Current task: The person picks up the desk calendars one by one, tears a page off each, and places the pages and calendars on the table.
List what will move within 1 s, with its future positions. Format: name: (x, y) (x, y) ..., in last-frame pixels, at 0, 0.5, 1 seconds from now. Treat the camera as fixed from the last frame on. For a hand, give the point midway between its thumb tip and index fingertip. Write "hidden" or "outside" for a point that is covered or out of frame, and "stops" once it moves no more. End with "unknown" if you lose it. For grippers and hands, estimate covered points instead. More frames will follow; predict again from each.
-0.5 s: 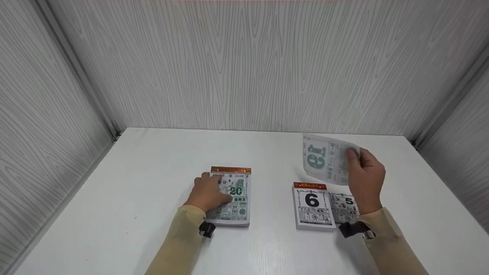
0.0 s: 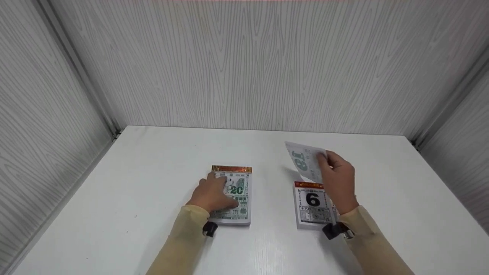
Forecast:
torn calendar page with green 19: (307, 162) (273, 187) (273, 199)
right hand: (313, 149) (261, 188) (262, 205)

